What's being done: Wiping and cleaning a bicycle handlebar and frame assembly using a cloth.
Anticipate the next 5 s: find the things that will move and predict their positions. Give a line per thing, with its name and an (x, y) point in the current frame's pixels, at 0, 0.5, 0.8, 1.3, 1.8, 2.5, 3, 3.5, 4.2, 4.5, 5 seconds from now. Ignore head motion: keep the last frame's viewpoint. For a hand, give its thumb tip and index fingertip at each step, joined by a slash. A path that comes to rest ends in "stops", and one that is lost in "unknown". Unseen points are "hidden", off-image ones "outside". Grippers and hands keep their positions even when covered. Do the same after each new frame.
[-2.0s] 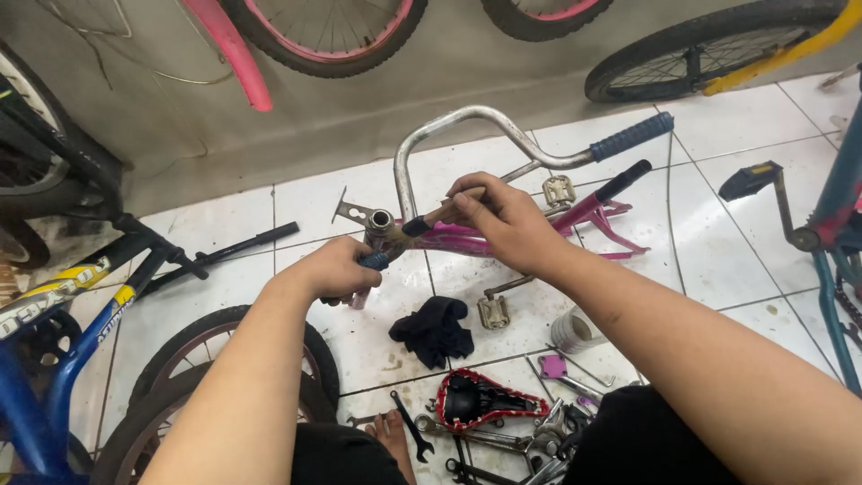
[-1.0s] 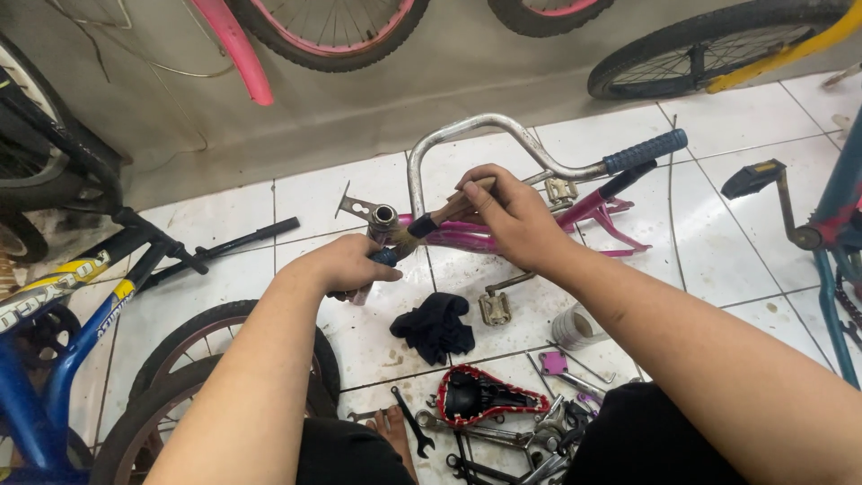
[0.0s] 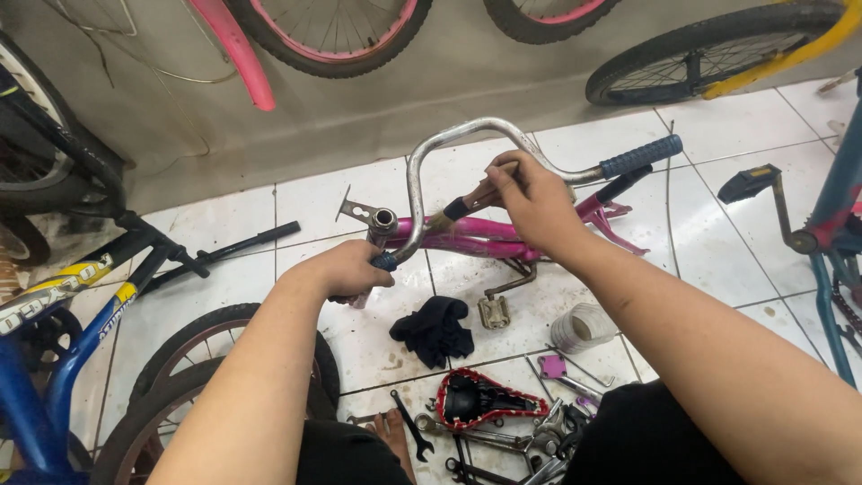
wooden-handled paintbrush: (467, 203) (468, 206) (492, 178) (565, 158) (593, 154) (618, 152) (619, 151) (586, 149) (563, 114) (534, 123) (526, 116)
right hand: (484, 171)/(483, 170) (488, 176)/(484, 172) (507, 156)/(504, 159) (580, 129)/(581, 127) (620, 124)/(619, 124) (651, 122)/(651, 123) (647, 128)/(647, 123) (625, 121)/(621, 121) (581, 111)/(584, 104) (550, 123)/(552, 115) (543, 122)/(544, 114)

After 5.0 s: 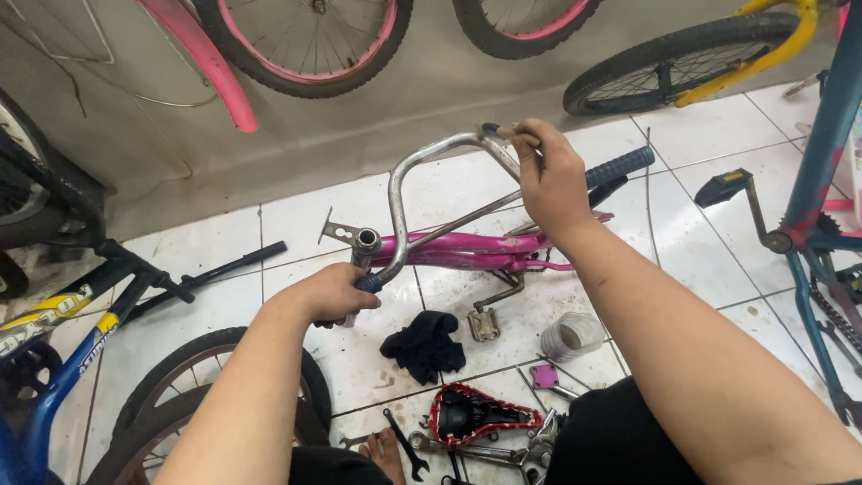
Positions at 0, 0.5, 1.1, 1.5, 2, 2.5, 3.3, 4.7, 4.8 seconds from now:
wooden-handled paintbrush: (504, 132) (489, 147) (447, 158) (427, 203) (430, 219) (431, 221) (489, 200) (524, 176) (528, 175)
right hand: (521, 138)/(521, 130) (502, 146)/(502, 137) (451, 161)/(448, 154) (432, 195)/(426, 189) (444, 194)/(437, 191) (438, 199)/(435, 195) (501, 173)/(503, 167) (524, 162)/(528, 160) (531, 158)/(534, 159)

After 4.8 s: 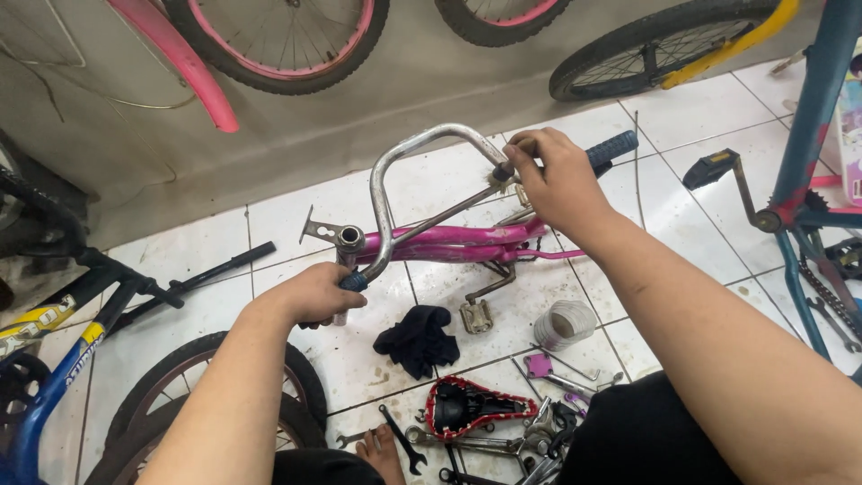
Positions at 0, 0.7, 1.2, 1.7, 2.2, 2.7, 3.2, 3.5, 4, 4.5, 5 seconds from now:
wooden-handled paintbrush: (509, 164) (510, 153) (424, 221) (503, 174) (432, 221) (492, 179) (445, 212) (425, 221) (469, 188) (461, 197) (481, 174)
right hand: (511, 147)/(515, 148) (504, 148)/(512, 143) (430, 199)/(431, 204) (500, 156)/(505, 153) (436, 208)/(433, 206) (491, 153)/(498, 152) (446, 217)/(445, 202) (435, 201)/(431, 200) (467, 177)/(471, 174) (480, 164)/(481, 171) (481, 180)/(479, 169)

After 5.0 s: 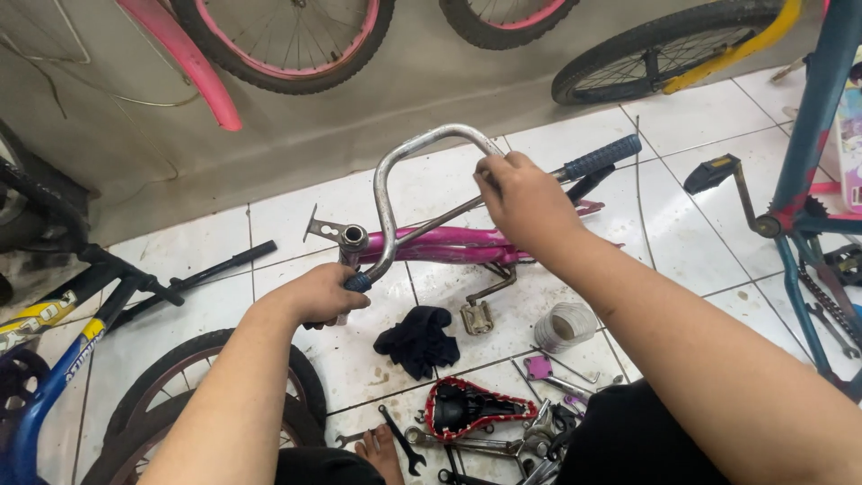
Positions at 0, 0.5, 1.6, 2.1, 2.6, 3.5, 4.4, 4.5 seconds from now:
wooden-handled paintbrush: (485, 175) (443, 211) (478, 188) (489, 190) (467, 204) (449, 214) (441, 192) (416, 215)
left hand: (362, 301)/(356, 304) (363, 302)/(357, 304) (364, 302)/(358, 303) (370, 296)/(357, 298) (375, 288)/(359, 289) (372, 300)/(363, 292) stops
right hand: (484, 181)/(483, 170) (469, 180)/(469, 180) (490, 161)/(493, 160) (479, 193)/(478, 182) (467, 201)/(463, 195) (449, 211)/(447, 207) (466, 178)/(462, 175) (432, 203)/(429, 202)

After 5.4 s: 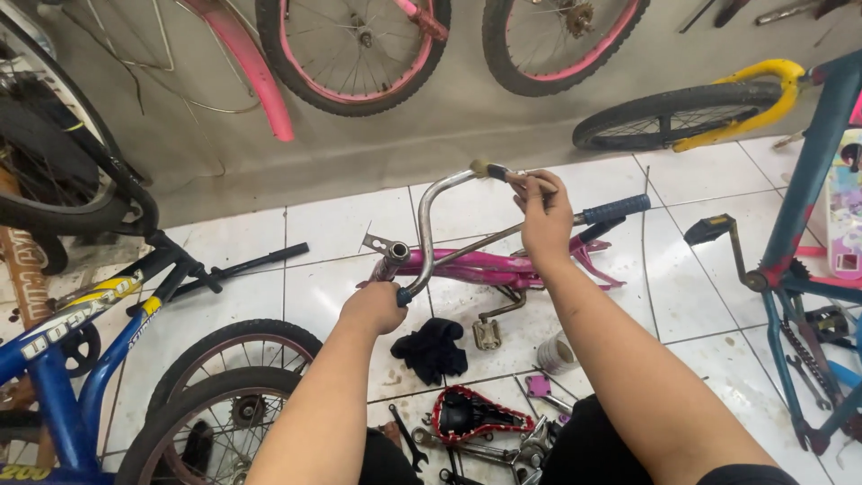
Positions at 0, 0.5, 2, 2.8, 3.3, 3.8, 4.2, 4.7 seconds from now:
chrome handlebar with blue grips: (461, 176) (462, 175) (469, 173) (467, 181) (459, 179) (456, 177) (460, 175) (462, 122)
wooden-handled paintbrush: (509, 176) (522, 179) (595, 249) (576, 340) (569, 345) stops
dark navy cloth: (430, 350) (430, 350) (430, 350) (430, 350) (430, 350) (428, 351) (433, 343) (475, 287)
left hand: (402, 312)/(396, 295) (401, 312)/(397, 296) (410, 317)/(401, 310) (411, 319)/(399, 312) (408, 317)/(393, 313) (404, 320)/(391, 308) (404, 317)/(394, 308) (408, 298)/(408, 283)
right hand: (533, 179)/(530, 174) (544, 184)/(541, 179) (613, 225)/(616, 233) (584, 323)/(589, 319) (462, 357)/(455, 338) (447, 342)/(450, 332) (451, 304)/(451, 305) (513, 223)/(480, 235)

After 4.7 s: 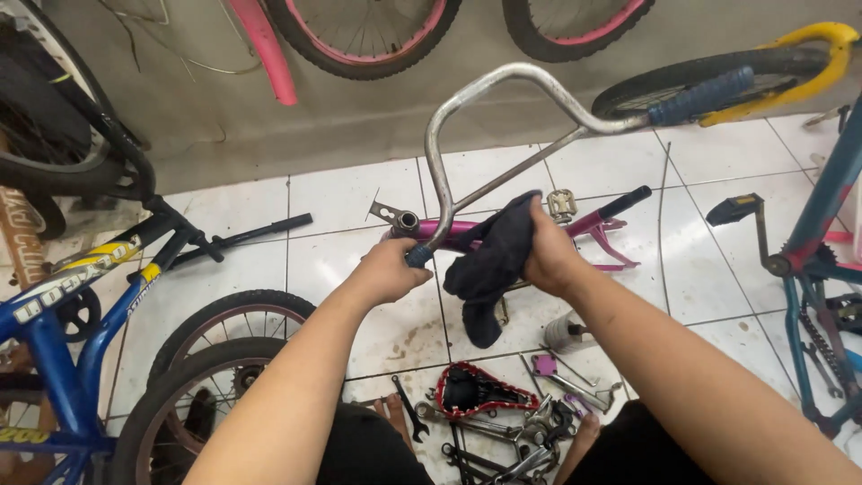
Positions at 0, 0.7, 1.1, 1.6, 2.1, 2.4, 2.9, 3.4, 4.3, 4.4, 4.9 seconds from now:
chrome handlebar with blue grips: (485, 81) outside outside (486, 0) (500, 18) (501, 18) (517, 18) (512, 27) (501, 21) (498, 27) (460, 8)
dark navy cloth: (490, 263) (536, 219) (514, 236) (516, 225) (515, 224) (510, 212) (511, 205) (505, 223) (515, 230) (513, 234) (516, 239)
left hand: (420, 272)/(420, 257) (487, 239)/(470, 227) (498, 240)/(492, 232) (497, 238)/(493, 231) (504, 245)/(500, 240) (508, 247)/(501, 244) (510, 246)/(503, 239) (502, 254)/(496, 248) (502, 244)/(489, 248) (498, 246)/(487, 247) (499, 234)/(486, 233)
right hand: (534, 196)/(497, 208) (616, 170)/(574, 160) (526, 205)/(519, 188) (525, 197)/(509, 200) (535, 208)/(515, 219) (509, 196)/(522, 194) (519, 221)/(499, 212) (505, 200)/(509, 198) (507, 204)/(511, 199) (501, 205)/(510, 202) (538, 195)/(517, 203)

